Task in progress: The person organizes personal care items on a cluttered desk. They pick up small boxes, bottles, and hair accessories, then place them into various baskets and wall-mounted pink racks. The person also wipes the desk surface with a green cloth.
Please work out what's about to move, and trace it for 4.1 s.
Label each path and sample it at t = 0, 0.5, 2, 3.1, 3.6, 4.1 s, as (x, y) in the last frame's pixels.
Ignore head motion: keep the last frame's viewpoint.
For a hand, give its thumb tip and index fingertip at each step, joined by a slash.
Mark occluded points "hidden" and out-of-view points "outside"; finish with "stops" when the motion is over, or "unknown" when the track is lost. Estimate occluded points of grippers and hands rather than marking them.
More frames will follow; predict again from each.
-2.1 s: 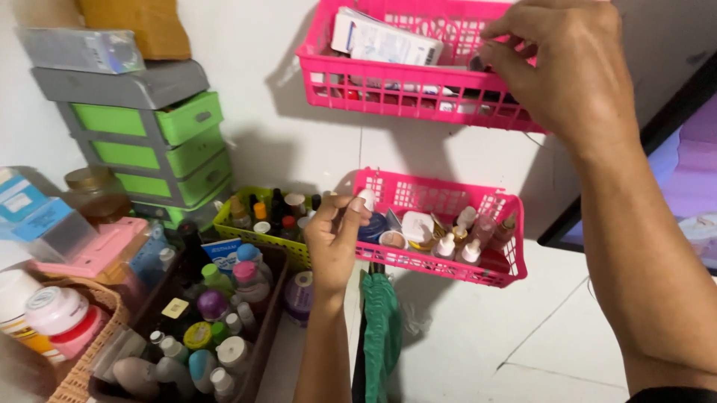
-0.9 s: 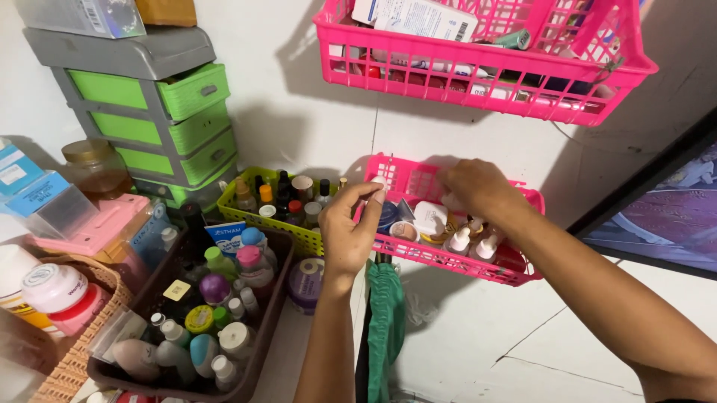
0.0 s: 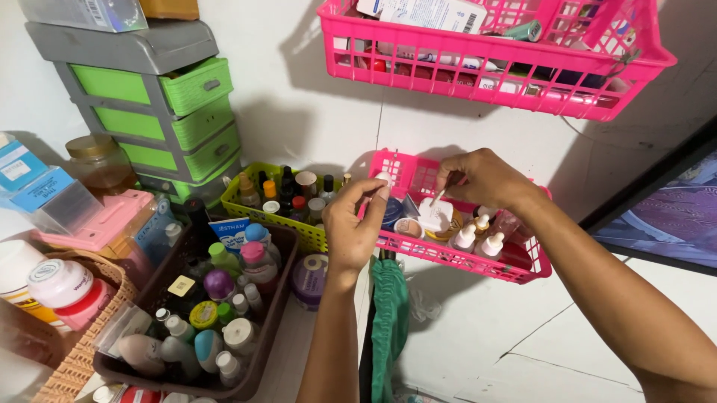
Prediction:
light blue flat sachet: (410, 206) (410, 206) (395, 187) (397, 181) stops
left hand: (384, 188)/(386, 183) (389, 192)/(389, 184) (375, 196)/(374, 185) (376, 195)/(373, 184) stops
right hand: (447, 196)/(438, 189) (444, 198)/(433, 194) (401, 182)/(395, 160) (436, 219)/(434, 200) (438, 196)/(432, 196) (435, 201)/(434, 201)

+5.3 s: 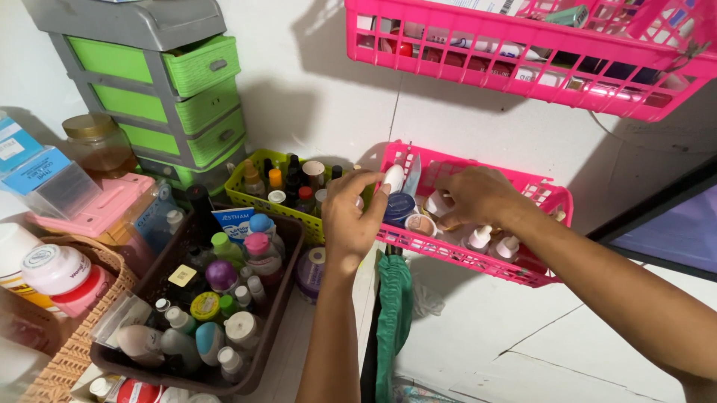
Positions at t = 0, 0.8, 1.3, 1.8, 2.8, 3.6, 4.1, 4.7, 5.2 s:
left hand: (387, 186)/(384, 178) (388, 186)/(385, 177) (391, 194)/(386, 179) (396, 203)/(391, 182) (389, 207)/(387, 201) (397, 196)/(391, 181) (421, 199)/(418, 186) (408, 194)/(405, 184) (406, 192)/(403, 184)
right hand: (443, 229)/(454, 210) (453, 230)/(454, 208) (443, 228)/(449, 208) (461, 172)/(459, 178) (416, 208)/(389, 193) (468, 196)/(457, 186) (514, 203)/(514, 191) (516, 194)/(524, 188) (552, 214)/(550, 200)

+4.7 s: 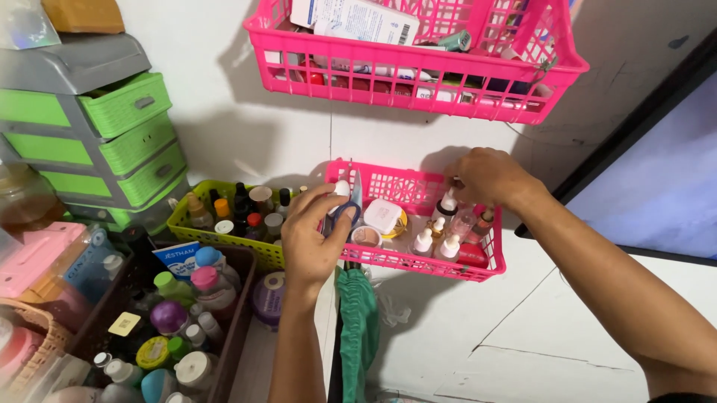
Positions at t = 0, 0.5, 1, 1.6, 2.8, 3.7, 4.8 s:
clear pink bottle: (463, 223) (463, 223) (463, 223) (463, 223) (438, 188) (423, 204) (426, 203)
pink bottle with gold cap: (482, 225) (484, 221) (485, 200) (489, 200) (472, 211) stops
amber dropper bottle: (437, 229) (437, 229) (437, 229) (437, 229) (437, 229) (437, 229) (473, 231)
right hand: (454, 197)/(461, 190) (485, 212)/(483, 199) (479, 202)/(480, 192) (476, 200)/(471, 182) (451, 182)/(441, 161) (432, 198)/(426, 179) (481, 221)/(477, 214)

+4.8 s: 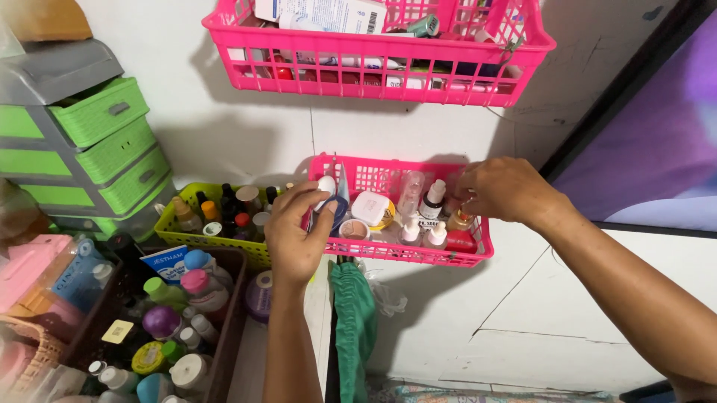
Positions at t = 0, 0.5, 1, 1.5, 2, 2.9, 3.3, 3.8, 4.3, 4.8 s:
dropper bottle with white label: (410, 233) (410, 233) (410, 233) (415, 218) stops
pink dropper bottle with white cap: (436, 236) (434, 228) stops
red round jar: (460, 242) (460, 242) (460, 242) (460, 242) (460, 242) (455, 237) (454, 234) (421, 205) (366, 197) (365, 203)
left hand: (331, 205)/(325, 196) (328, 204)/(321, 195) (328, 203)/(321, 195) (325, 203)/(319, 195) (327, 202)/(319, 194) (328, 202)/(321, 194) (328, 201)/(322, 195) (325, 203)/(320, 194) (317, 201)/(313, 193) (317, 200)/(310, 189)
right hand: (468, 208)/(464, 200) (444, 217)/(438, 212) (431, 215)/(425, 205) (422, 208)/(418, 204) (449, 229)/(453, 224) (451, 250)/(469, 241) (454, 243)/(467, 238) (425, 214)/(428, 187) (372, 212)/(360, 186) (341, 207)/(359, 193)

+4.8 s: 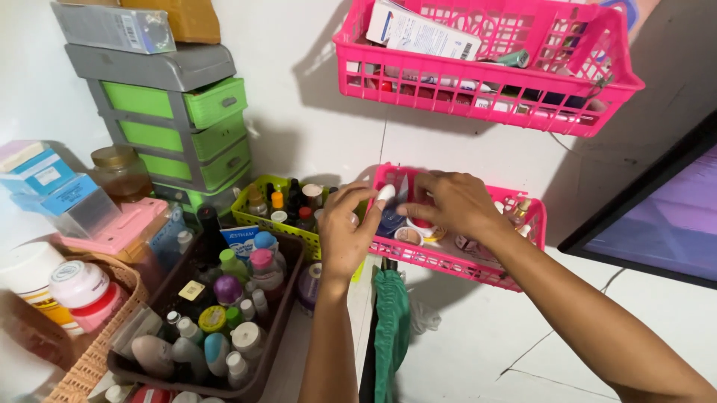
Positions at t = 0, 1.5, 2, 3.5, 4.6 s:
white and blue medicine box: (431, 38) (431, 38) (423, 34) (377, 166) (344, 156)
left hand: (382, 202)/(377, 191) (351, 199)/(338, 180) (365, 201)/(358, 177) (377, 200)/(355, 172) (351, 196)/(336, 172)
right hand: (401, 212)/(418, 203) (439, 129)/(433, 115) (441, 50)/(441, 23) (457, 24)/(455, 26) (437, 55)/(447, 61)

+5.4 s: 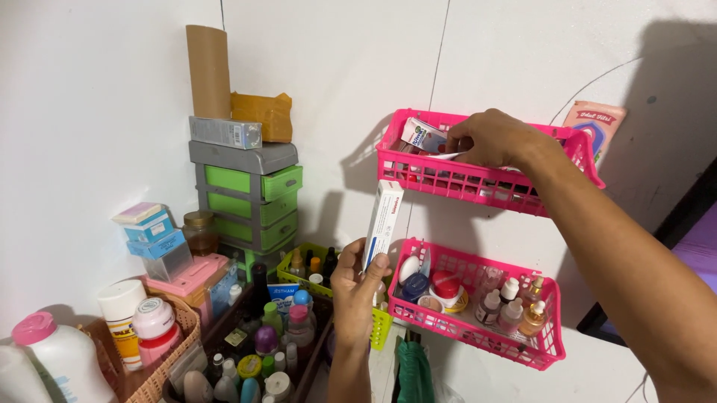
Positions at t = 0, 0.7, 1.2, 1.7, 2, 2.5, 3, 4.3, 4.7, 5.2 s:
white and blue medicine box: (382, 227) (375, 228) (372, 226) (373, 226) (375, 225) (361, 247) (344, 262) (345, 254) (345, 255) (339, 258)
pair of white and blue tubes: (441, 156) (442, 156) (444, 155) (455, 155) (462, 147) (455, 140) (390, 239) (379, 258) (379, 257) (370, 258)
slim red and white box: hidden hidden hidden hidden hidden hidden hidden (465, 151) (442, 149) (388, 240)
left hand: (383, 257)/(378, 241) (389, 258)/(377, 247) (390, 258)/(382, 238) (391, 256)/(383, 239) (394, 257)/(385, 239) (395, 259)/(392, 254) (378, 249)/(373, 233) (390, 263)/(388, 245) (387, 261)/(379, 238) (380, 263)/(375, 240)
right hand: (460, 158)/(453, 157) (474, 158)/(476, 168) (472, 159)/(484, 165) (483, 167)/(437, 141) (478, 142)/(458, 134) (505, 129)/(487, 109) (424, 253)/(409, 238) (487, 142)/(484, 148) (470, 147)/(473, 132) (413, 261)/(414, 249)

